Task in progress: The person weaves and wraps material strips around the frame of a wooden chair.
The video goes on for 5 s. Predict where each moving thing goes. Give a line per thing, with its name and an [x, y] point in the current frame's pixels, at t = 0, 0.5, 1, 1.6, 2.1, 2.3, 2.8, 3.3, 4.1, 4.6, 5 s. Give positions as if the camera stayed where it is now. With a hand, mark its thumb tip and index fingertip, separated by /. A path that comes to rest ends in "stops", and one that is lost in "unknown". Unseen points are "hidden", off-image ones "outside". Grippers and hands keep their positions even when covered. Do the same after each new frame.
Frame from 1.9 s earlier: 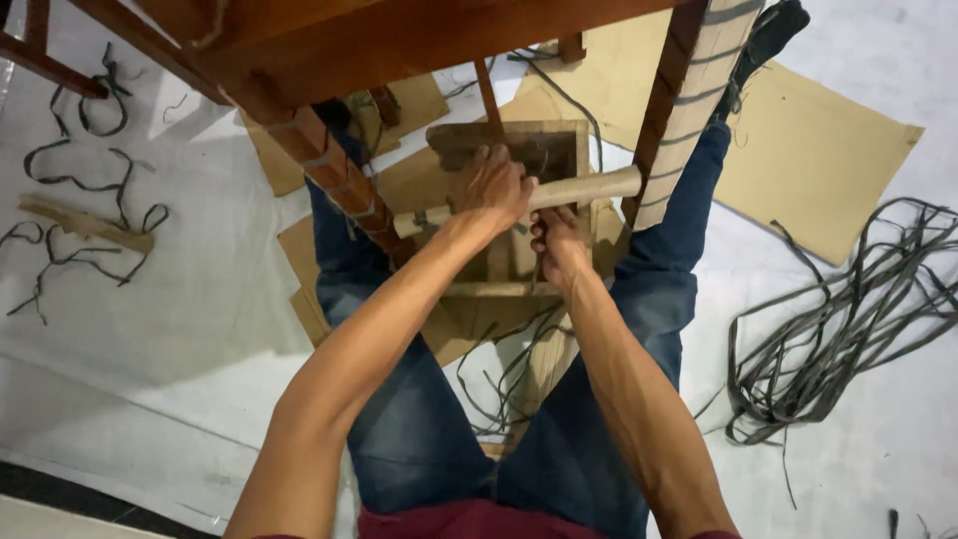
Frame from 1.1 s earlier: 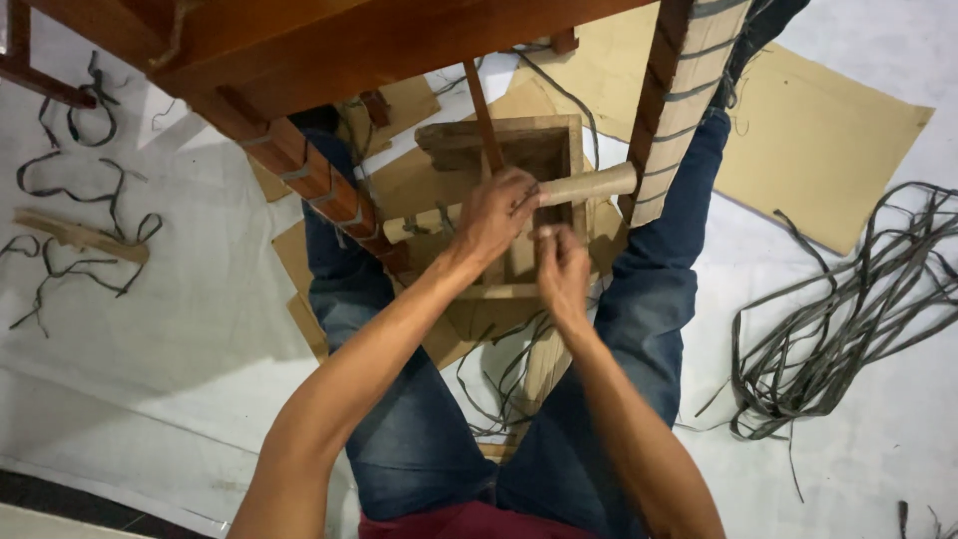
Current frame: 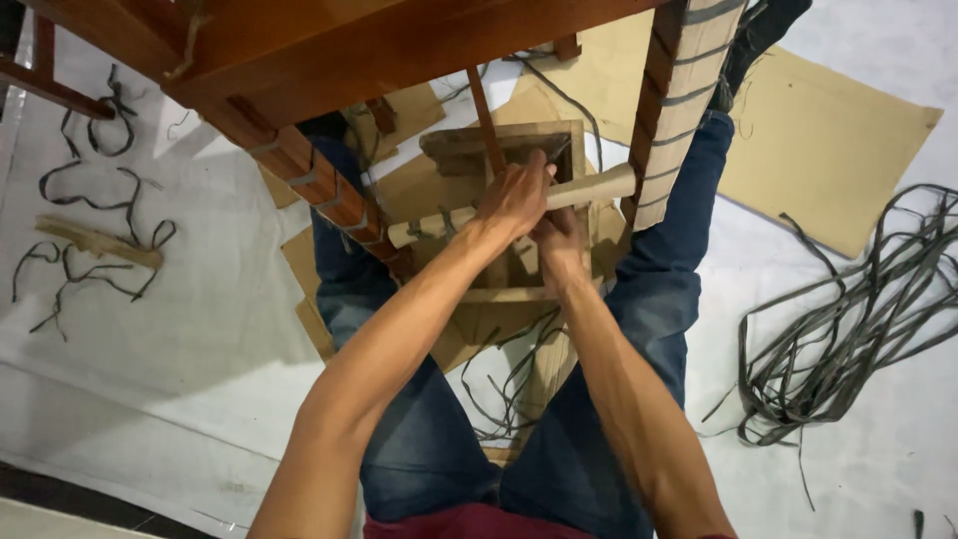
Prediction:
short dark gray tie strip: [545, 183] [532, 199] [544, 212] [539, 204] [536, 216] [541, 210] stops
left hand: [552, 167]/[540, 168] [535, 170]/[526, 169] [538, 220]/[547, 208] [534, 209]/[532, 198] [542, 228]/[538, 219] [540, 218]/[542, 204] [522, 212]/[527, 201] [528, 204]/[526, 201] [543, 197]/[525, 193] [544, 198]/[536, 201] [536, 178]/[533, 177]
right hand: [536, 215]/[535, 197] [534, 235]/[526, 235] [553, 220]/[552, 218] [546, 212]/[551, 213] [543, 219]/[539, 200] [540, 217]/[536, 207] [546, 204]/[538, 220] [543, 212]/[546, 205] [545, 211]/[552, 207] [541, 218]/[546, 213] [543, 233]/[546, 228]

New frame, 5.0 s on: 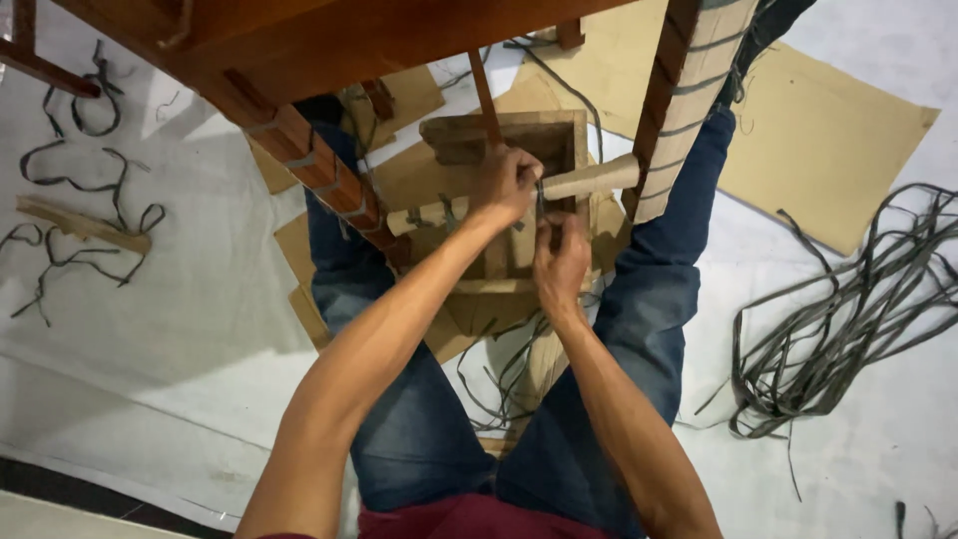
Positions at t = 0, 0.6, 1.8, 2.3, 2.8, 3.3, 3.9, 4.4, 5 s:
short dark gray tie strip: hidden [491, 332] [507, 332] [508, 325] [506, 325] [584, 242] [560, 178] [568, 192] [563, 146]
left hand: [537, 168]/[534, 167] [480, 338]/[479, 327] [507, 351]/[499, 336] [504, 329]/[509, 317] [499, 323]/[502, 316] [520, 274]/[519, 271] [568, 158]/[552, 157] [569, 166]/[560, 167] [550, 176]/[554, 173]
right hand: [544, 223]/[547, 218] [500, 322]/[507, 309] [515, 319]/[516, 316] [506, 327]/[505, 320] [513, 319]/[511, 324] [598, 225]/[587, 229] [568, 188]/[559, 193] [574, 215]/[564, 226] [581, 120]/[564, 130]

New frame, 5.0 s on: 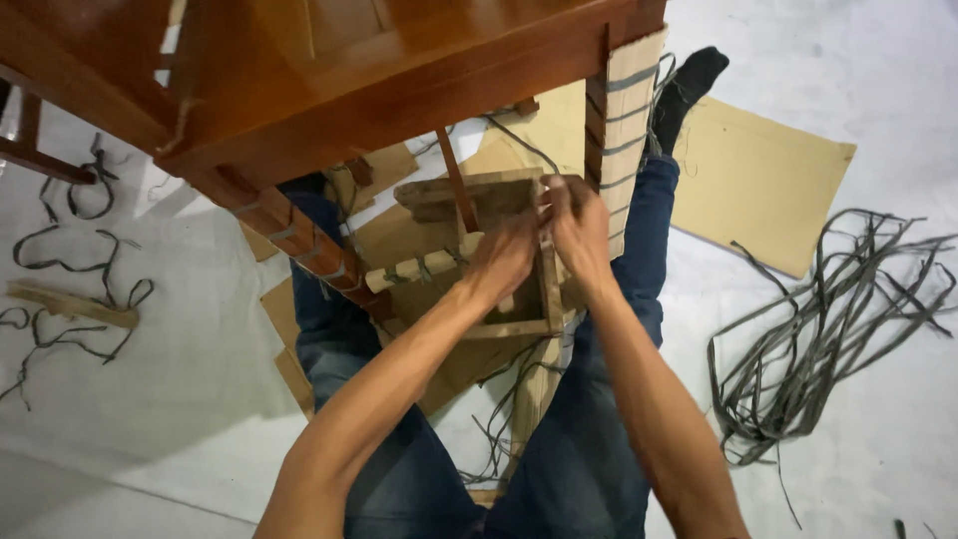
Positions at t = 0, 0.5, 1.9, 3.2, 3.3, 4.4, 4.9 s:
short dark gray tie strip: [543, 207] [539, 234] [557, 255] [563, 245] [564, 242] [553, 242] [554, 243]
left hand: [534, 233]/[537, 229] [536, 217]/[526, 217] [551, 263]/[546, 257] [563, 238]/[545, 243] [564, 235]/[546, 243] [527, 243]/[526, 237] [561, 273]/[545, 256]
right hand: [557, 185]/[543, 193] [539, 252]/[533, 248] [563, 249]/[568, 250] [563, 254]/[573, 247] [563, 253]/[572, 247] [576, 272]/[575, 266] [573, 275]/[574, 271]

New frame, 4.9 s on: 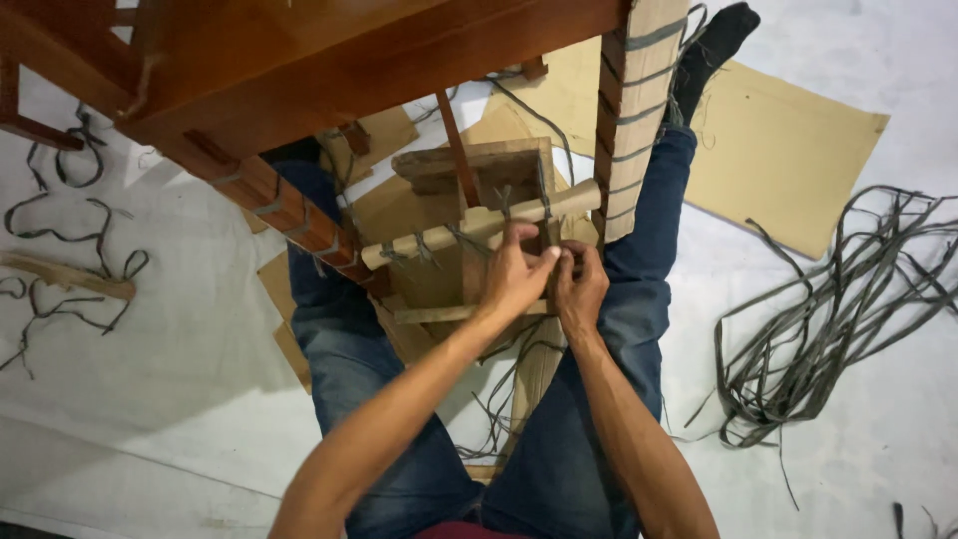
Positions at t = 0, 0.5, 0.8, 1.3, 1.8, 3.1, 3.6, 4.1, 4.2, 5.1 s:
short dark gray tie strip: [546, 214] [543, 213] [543, 215] [542, 210] [530, 200] [533, 194] [534, 201] stops
left hand: [553, 245]/[537, 228] [540, 231]/[547, 230] [541, 238]/[549, 232] [533, 228]/[530, 229] [526, 193]/[519, 195] [536, 208]/[538, 183] [542, 212]/[539, 191] [538, 199]/[541, 187] [538, 201]/[542, 192] [531, 197]/[526, 190]
right hand: [566, 247]/[566, 243] [558, 214]/[559, 203] [547, 209]/[547, 199] [555, 198]/[553, 198] [542, 197]/[545, 191] [545, 204]/[543, 204] [552, 215]/[549, 203] [552, 215]/[549, 202] [552, 213]/[549, 202] [558, 233]/[564, 229]

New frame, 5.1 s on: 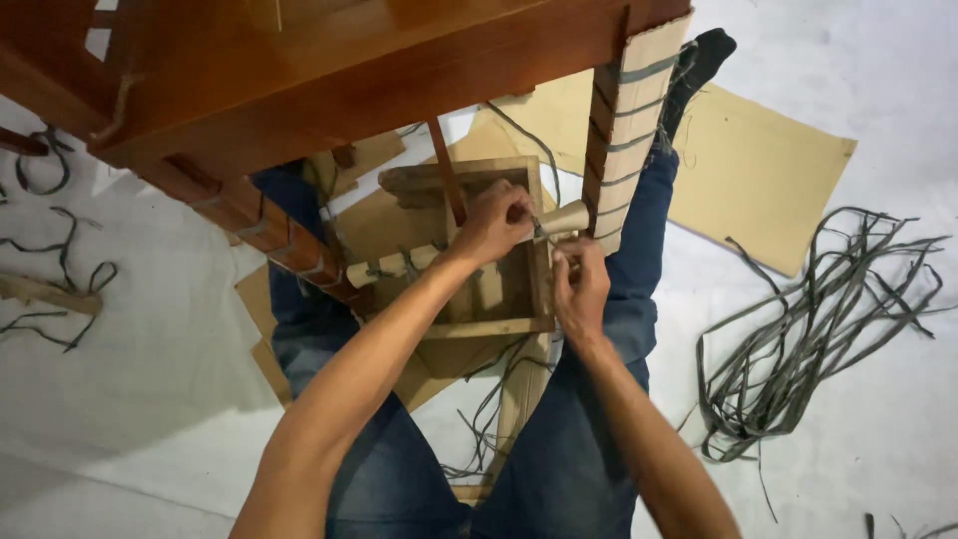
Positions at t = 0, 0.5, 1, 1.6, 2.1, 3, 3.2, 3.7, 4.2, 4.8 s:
short dark gray tie strip: [540, 232] [546, 251] stops
thin dark gray strip: hidden hidden [496, 374] [500, 367] [506, 351] [500, 350] [506, 348] [511, 370] [521, 374] [519, 371]
left hand: [529, 217]/[524, 211] [495, 308]/[496, 298] [504, 384]/[498, 363] [503, 398]/[502, 371] [502, 354]/[502, 349] [491, 358]/[495, 337] [494, 355]/[498, 337] [505, 370]/[512, 365] [514, 392]/[517, 395] [505, 394]/[502, 386]
right hand: [556, 255]/[563, 252] [559, 295]/[559, 293] [550, 314]/[553, 307] [532, 346]/[535, 337] [548, 361]/[550, 352] [532, 359]/[535, 352] [524, 365]/[530, 359] [513, 377]/[518, 380] [532, 356]/[534, 364] [543, 349]/[543, 359]

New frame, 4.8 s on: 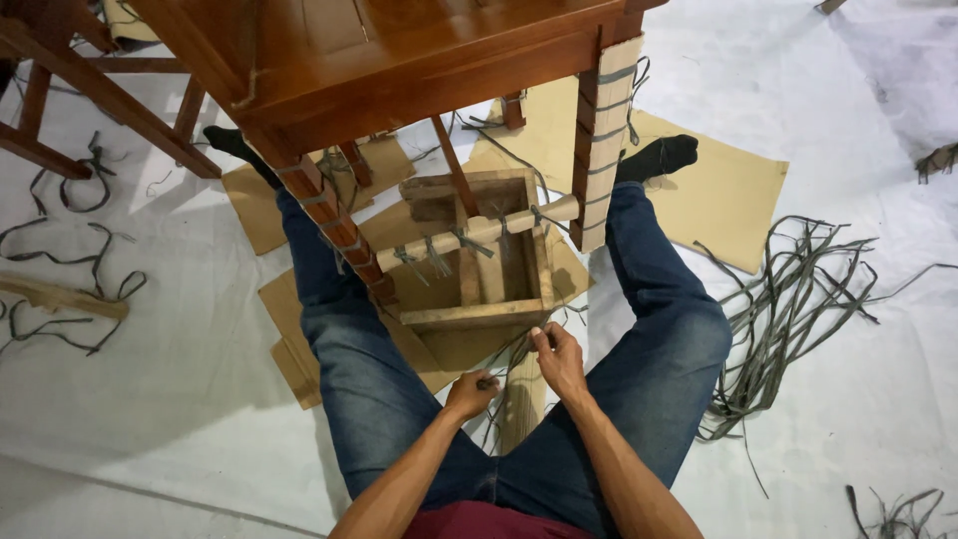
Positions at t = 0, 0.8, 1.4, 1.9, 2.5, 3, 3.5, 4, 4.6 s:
thin dark gray strip: [513, 359] [516, 353] [510, 368] [489, 377] [493, 383] [482, 379] [483, 380] stops
left hand: [500, 387]/[498, 382] [499, 391]/[494, 381] [496, 371]/[504, 370] [478, 367]/[489, 369] [441, 355]/[452, 359] [432, 353]/[441, 361] [443, 353]/[448, 362] [471, 364]/[475, 378] [460, 362]/[466, 376]
right hand: [535, 329]/[535, 340] [545, 321]/[542, 339] [520, 351]/[521, 362] [494, 380]/[504, 382] [500, 371]/[506, 377] [491, 383]/[497, 377] [498, 385]/[507, 376] [490, 391]/[499, 393] [491, 392]/[496, 391]

